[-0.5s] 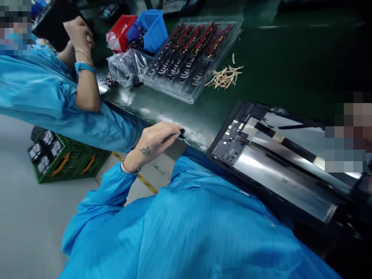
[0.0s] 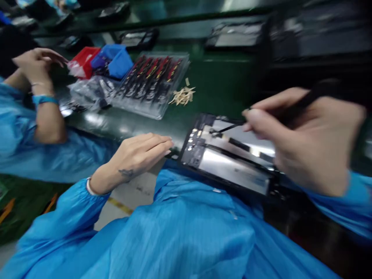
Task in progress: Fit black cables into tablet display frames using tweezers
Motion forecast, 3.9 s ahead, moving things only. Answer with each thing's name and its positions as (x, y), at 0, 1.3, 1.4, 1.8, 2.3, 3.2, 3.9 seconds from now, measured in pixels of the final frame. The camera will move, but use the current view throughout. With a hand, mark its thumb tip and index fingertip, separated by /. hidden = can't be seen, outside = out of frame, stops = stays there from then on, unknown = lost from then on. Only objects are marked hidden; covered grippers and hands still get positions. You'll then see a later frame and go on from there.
black tweezers: (302, 104) (303, 130) (310, 136) (315, 136) (310, 137) (315, 135) (302, 138)
thin black cable: (226, 129) (249, 125) (256, 131) (265, 132) stops
left hand: (169, 150)/(173, 144) (229, 109)/(233, 107) (233, 110)/(237, 109) (238, 127)/(245, 127) (233, 131)/(242, 133) (236, 131)/(250, 129) (234, 130)/(251, 132)
right hand: (251, 111)/(251, 116) (279, 128)/(277, 134) (282, 133)/(279, 139) (288, 133)/(283, 140) (287, 134)/(282, 142) (289, 133)/(291, 141) (286, 137)/(290, 144)

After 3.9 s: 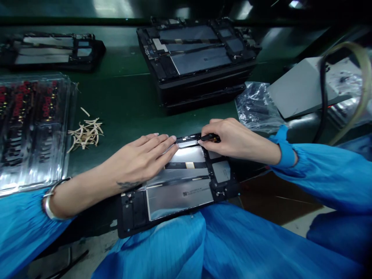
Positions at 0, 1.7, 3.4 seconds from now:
black tablet display frame: (178, 183) outside (170, 162)
black tweezers: (211, 138) outside (303, 227)
right hand: (202, 141)/(207, 144) (312, 156)/(320, 143) (222, 211)/(213, 245)

